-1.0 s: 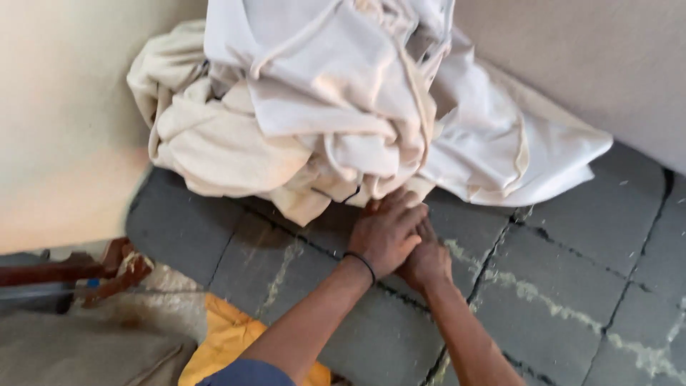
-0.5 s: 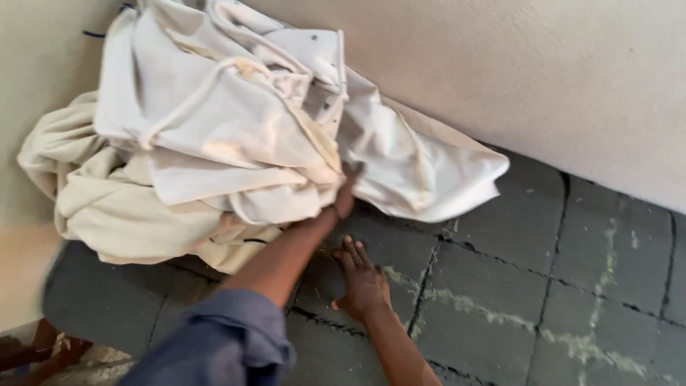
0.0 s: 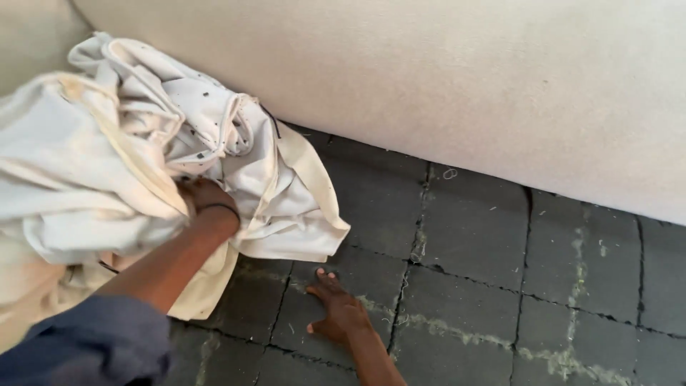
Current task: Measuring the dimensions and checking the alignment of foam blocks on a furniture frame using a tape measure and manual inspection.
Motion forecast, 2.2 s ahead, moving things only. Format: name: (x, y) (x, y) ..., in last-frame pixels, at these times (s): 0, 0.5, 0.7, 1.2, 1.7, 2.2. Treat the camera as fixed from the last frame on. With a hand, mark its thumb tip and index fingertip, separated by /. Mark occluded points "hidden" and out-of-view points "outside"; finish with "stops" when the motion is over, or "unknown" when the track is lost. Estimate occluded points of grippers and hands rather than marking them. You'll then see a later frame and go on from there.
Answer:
crumpled white and cream fabric covers: (150, 172) (202, 170) (189, 174) (153, 169) (159, 172) (158, 178)
left hand: (228, 207)/(217, 187) (358, 209)/(358, 189) (274, 193)/(269, 171) (280, 186)/(274, 154) stops
right hand: (311, 327)/(308, 287) (314, 323)/(311, 287) (354, 270)/(356, 254) (433, 178)/(434, 177) (360, 197)/(366, 176) (321, 165)/(329, 152)

